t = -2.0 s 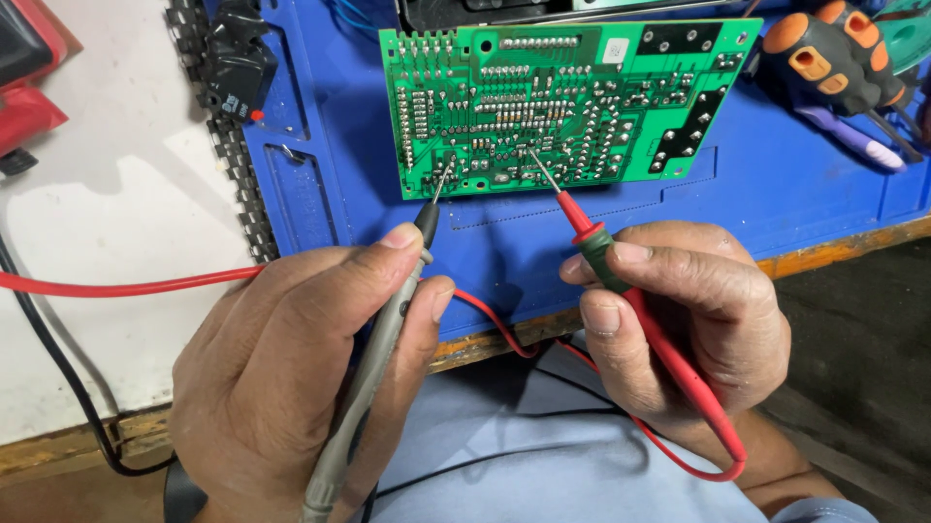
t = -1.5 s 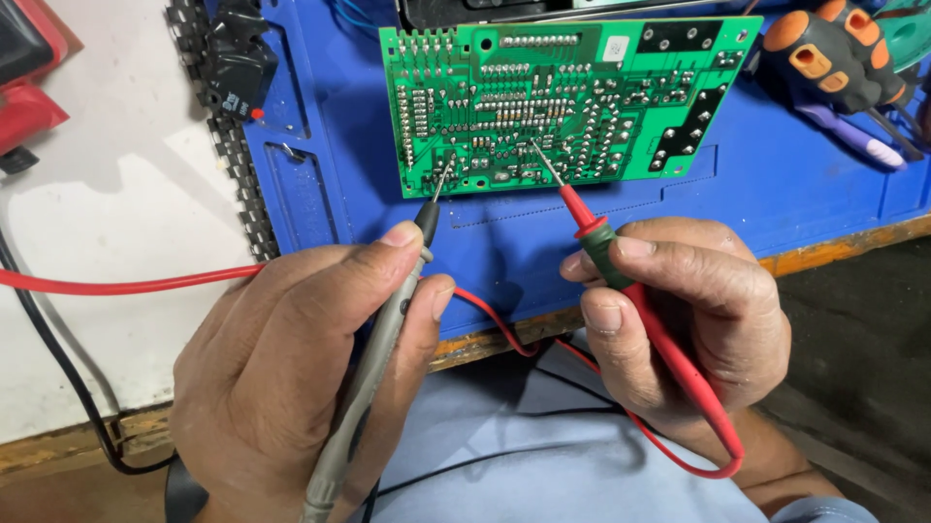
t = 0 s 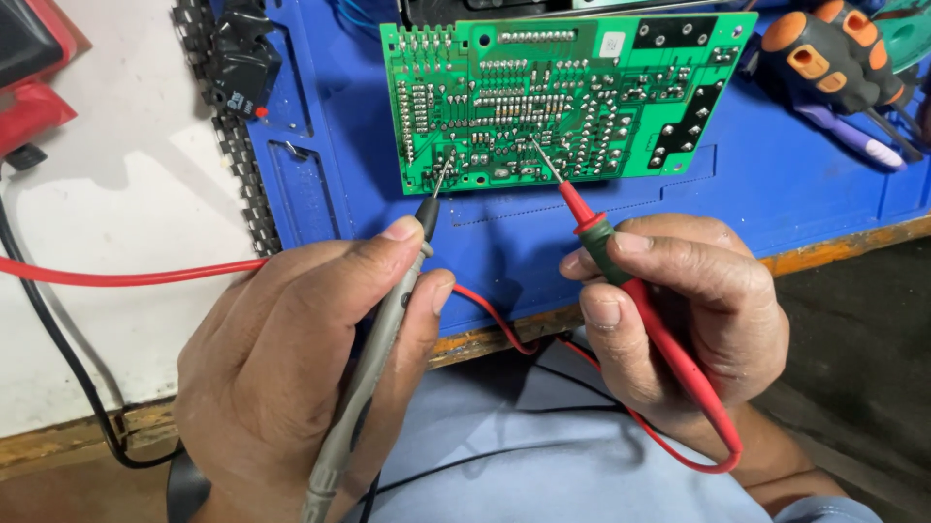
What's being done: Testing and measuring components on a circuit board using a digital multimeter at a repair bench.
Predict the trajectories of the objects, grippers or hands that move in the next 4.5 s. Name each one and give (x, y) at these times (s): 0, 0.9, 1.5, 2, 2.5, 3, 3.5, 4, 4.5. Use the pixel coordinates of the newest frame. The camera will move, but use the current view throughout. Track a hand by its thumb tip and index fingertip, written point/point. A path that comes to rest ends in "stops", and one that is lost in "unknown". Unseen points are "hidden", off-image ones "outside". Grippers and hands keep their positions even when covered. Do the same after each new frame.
grey multimeter probe: (372, 356) (375, 367) (390, 382) (370, 387) (338, 380) (193, 278) (144, 161) (175, 151) (173, 129)
red multimeter probe: (633, 288) (633, 290) (648, 271) (639, 286) (635, 276) (631, 282) (633, 290) (632, 286) (631, 281)
left hand: (429, 265)/(397, 235) (441, 274)/(409, 245) (454, 301)/(417, 261) (437, 304)/(410, 267) (427, 319)/(383, 225) (414, 215)/(397, 143) (337, 147)/(378, 138) (361, 157)/(389, 145) (363, 156)/(392, 150)
right hand: (601, 287)/(638, 250) (599, 285)/(626, 250) (617, 260)/(641, 224) (608, 272)/(631, 235) (604, 267)/(631, 230) (601, 278)/(630, 241) (603, 285)/(637, 257) (608, 283)/(636, 250) (608, 280)/(638, 243)

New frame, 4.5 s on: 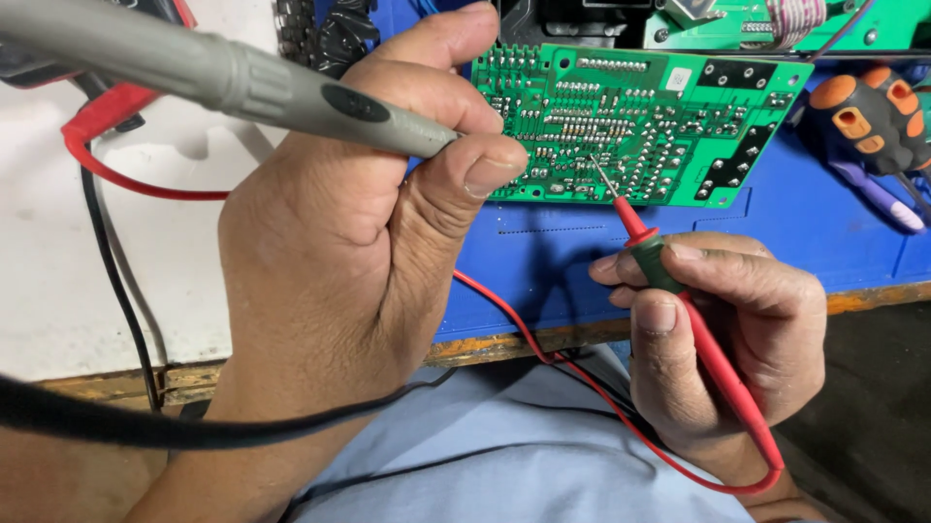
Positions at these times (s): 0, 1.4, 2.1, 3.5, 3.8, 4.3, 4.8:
grey multimeter probe: (323, 97) (314, 82) (331, 91) (445, 146) (436, 127) (299, 134) (289, 144)
red multimeter probe: (684, 299) (680, 292) (674, 299) (610, 305) (604, 294) (664, 329) (696, 310)
left hand: (493, 142)/(499, 144) (486, 134)/(487, 137) (486, 137)/(483, 134) (523, 177)/(497, 159) (514, 160)/(498, 149) (480, 159)/(471, 130) (483, 161)/(479, 138)
right hand: (661, 295)/(693, 263) (655, 288)/(690, 256) (647, 299)/(680, 264) (577, 301)/(599, 267) (574, 292)/(594, 258) (629, 331)/(646, 281) (653, 297)/(695, 261)

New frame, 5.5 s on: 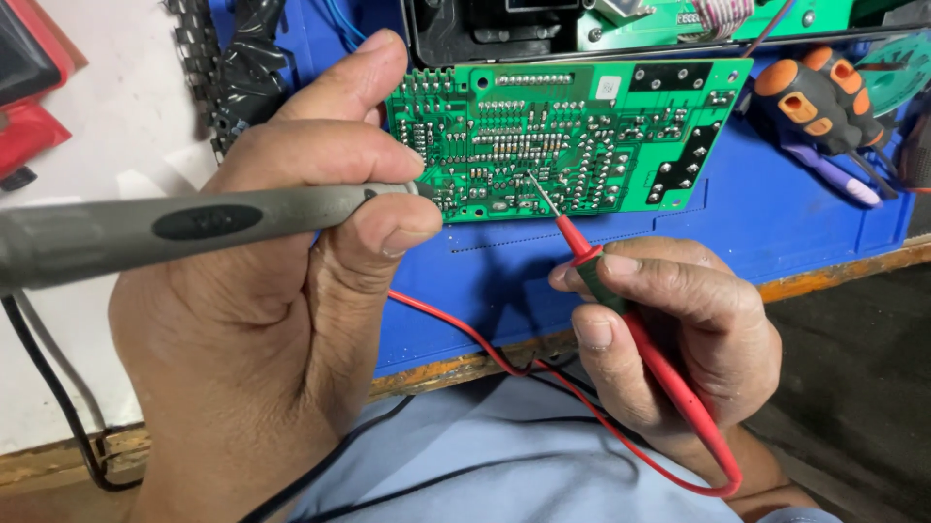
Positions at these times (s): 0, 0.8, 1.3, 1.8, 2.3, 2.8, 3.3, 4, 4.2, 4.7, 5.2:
grey multimeter probe: (196, 224) (337, 205) (318, 204) (207, 206) (295, 209) (328, 196) (181, 213) (160, 219) (112, 231) (299, 205) (314, 200)
red multimeter probe: (631, 317) (630, 295) (615, 308) (616, 320) (622, 312) (619, 294) (610, 317) (613, 318) (612, 305) (615, 283) (613, 292)
left hand: (402, 218)/(409, 180) (416, 223)/(411, 187) (400, 228)/(402, 192) (398, 200)/(400, 173) (412, 220)/(409, 176) (411, 221)/(407, 185) (388, 205)/(393, 173) (382, 197)/(394, 165) (363, 204)/(377, 157) (387, 225)/(396, 177) (389, 218)/(401, 179)
right hand: (594, 309)/(628, 271) (603, 278)/(619, 237) (583, 292)/(608, 256) (576, 308)/(607, 280) (585, 297)/(603, 261) (589, 284)/(612, 243) (570, 306)/(596, 277) (578, 307)/(604, 277) (574, 296)/(603, 266) (587, 276)/(599, 238) (582, 280)/(606, 245)

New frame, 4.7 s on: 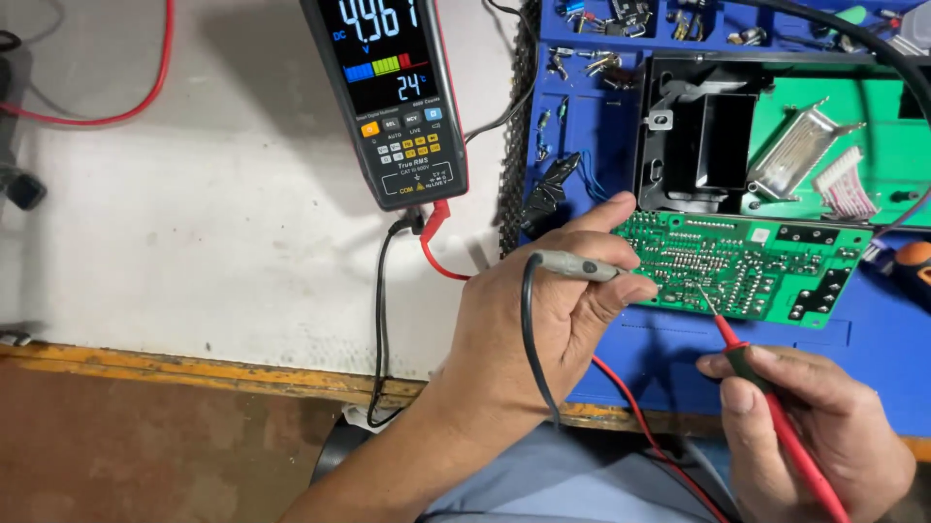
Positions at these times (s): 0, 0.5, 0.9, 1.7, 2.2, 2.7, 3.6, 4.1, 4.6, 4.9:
grey multimeter probe: (577, 266) (583, 265) (581, 265) (576, 264) (515, 261) (513, 255) (506, 248) stops
red multimeter probe: (770, 397) (769, 398) (771, 397) (770, 404) (753, 403) (755, 409) (757, 401) (762, 424) stops
left hand: (643, 284)/(629, 263) (639, 282)/(631, 265) (638, 281)/(630, 268) (637, 284)/(625, 266) (618, 272)/(616, 256) (605, 272)/(608, 262) (598, 276)/(599, 266) stops
right hand: (741, 384)/(757, 353) (739, 380)/(767, 356) (742, 383)/(768, 353) (737, 388)/(761, 357) (719, 389)/(747, 372) (723, 395)/(750, 370) (727, 387)/(755, 363) (727, 405)/(759, 380) (726, 409)/(752, 385) (724, 409)/(751, 382)

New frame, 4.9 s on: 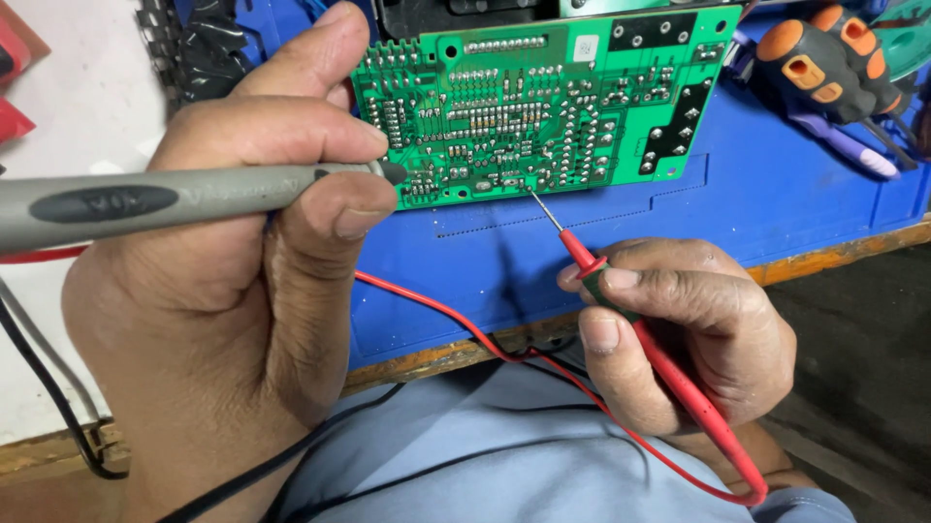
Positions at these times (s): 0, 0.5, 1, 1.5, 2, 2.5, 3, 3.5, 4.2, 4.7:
grey multimeter probe: (131, 200) (300, 190) (323, 165) (140, 197) (128, 186) (115, 172) (108, 175) (111, 176) (107, 172) (116, 186)
red multimeter probe: (640, 328) (647, 321) (648, 287) (634, 314) (627, 314) (633, 313) (629, 312) (625, 304) (619, 299) (609, 294)
left hand: (365, 204)/(380, 175) (401, 199)/(408, 158) (410, 187)/(408, 152) (363, 185)/(370, 147) (337, 173)/(357, 142) (334, 183)/(355, 152) (332, 190)/(352, 158) (331, 190)/(351, 158) (336, 181)/(355, 150) (346, 156)/(360, 127)
right hand: (602, 311)/(627, 273) (608, 292)/(631, 266) (614, 267)/(617, 244) (590, 294)/(611, 277) (589, 297)/(609, 275) (593, 295)/(619, 265) (592, 297)/(615, 258) (589, 291)/(615, 257) (578, 291)/(609, 250) (567, 288)/(602, 249)

